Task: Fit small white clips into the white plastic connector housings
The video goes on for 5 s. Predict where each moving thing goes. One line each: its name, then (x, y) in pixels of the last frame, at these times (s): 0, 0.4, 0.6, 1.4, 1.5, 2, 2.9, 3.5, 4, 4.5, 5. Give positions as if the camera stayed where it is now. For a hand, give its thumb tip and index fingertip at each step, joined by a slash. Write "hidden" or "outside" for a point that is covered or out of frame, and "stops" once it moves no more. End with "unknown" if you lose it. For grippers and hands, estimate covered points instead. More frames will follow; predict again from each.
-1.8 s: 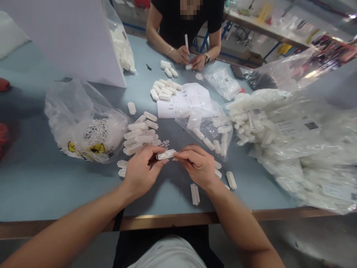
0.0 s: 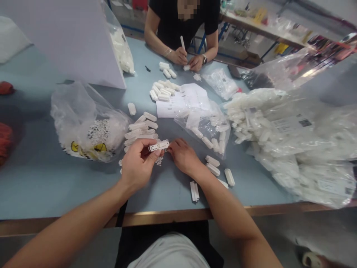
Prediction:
white plastic connector housing: (159, 146) (164, 150) (164, 151) (167, 153) (168, 154) (177, 169) (175, 164) stops
thin black pick tool: hidden hidden hidden hidden hidden (195, 155) (198, 151) (193, 158) (191, 160) stops
left hand: (160, 149)/(154, 143) (165, 154)/(160, 148) (166, 155)/(161, 149) (165, 157)/(164, 152) (165, 157)/(164, 152) (175, 172)/(175, 168) (175, 170)/(172, 160) (173, 168)/(173, 163) stops
right hand: (170, 148)/(169, 150) (180, 148)/(175, 148) (178, 150)/(172, 151) (170, 155)/(171, 146) (170, 155)/(170, 148) (195, 152)/(197, 152) (191, 153)/(187, 152) (187, 160)/(184, 161) (186, 162)/(183, 163) (187, 162)/(183, 162) (185, 163)/(182, 165)

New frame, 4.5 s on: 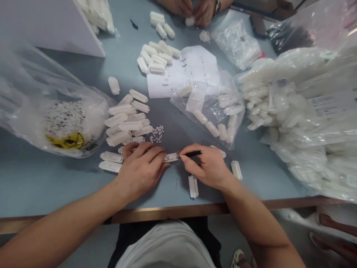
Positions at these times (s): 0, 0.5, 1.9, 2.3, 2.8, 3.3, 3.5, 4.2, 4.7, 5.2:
thin black pick tool: (190, 154) (188, 156) (187, 155) (188, 155) (186, 156) (189, 155) (188, 156) (185, 157) stops
right hand: (183, 156)/(179, 156) (180, 158)/(177, 159) (180, 156)/(177, 158) (181, 156)/(176, 157) (179, 157)/(176, 159) (180, 156)/(176, 157) (180, 157)/(175, 158) (177, 158)/(174, 159) stops

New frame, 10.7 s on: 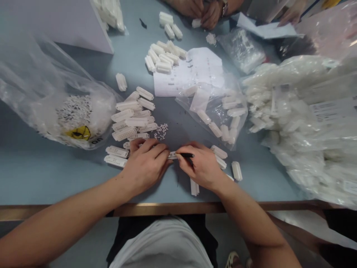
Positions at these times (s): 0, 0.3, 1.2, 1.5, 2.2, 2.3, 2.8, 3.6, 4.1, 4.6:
thin black pick tool: (185, 155) (189, 153) (192, 152) (190, 152) (188, 154) (188, 154) (192, 152) (193, 154) (188, 156) (187, 157)

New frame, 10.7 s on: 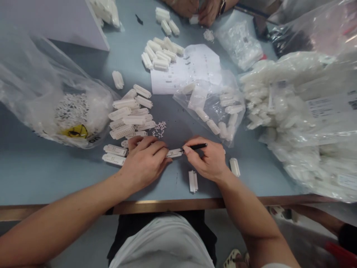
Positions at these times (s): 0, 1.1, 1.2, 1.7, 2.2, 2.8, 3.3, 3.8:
white plastic connector housing: (173, 153) (173, 153) (173, 153) (173, 153) (171, 149) (147, 141) (124, 132) (124, 132)
thin black pick tool: (195, 147) (194, 147) (194, 147) (194, 147) (201, 145) (198, 145) (193, 139) (193, 139)
left hand: (170, 157)/(167, 153) (170, 157)/(167, 153) (170, 157)/(167, 153) (170, 157)/(167, 154) (164, 154)/(163, 148) (128, 126)/(127, 115) (177, 175)/(188, 178) (183, 176)/(188, 172)
right hand: (186, 148)/(184, 149) (186, 148)/(183, 150) (186, 148)/(183, 150) (186, 148)/(182, 150) (191, 145)/(189, 146) (194, 142)/(187, 139) (204, 136)/(194, 127) (201, 137)/(191, 132)

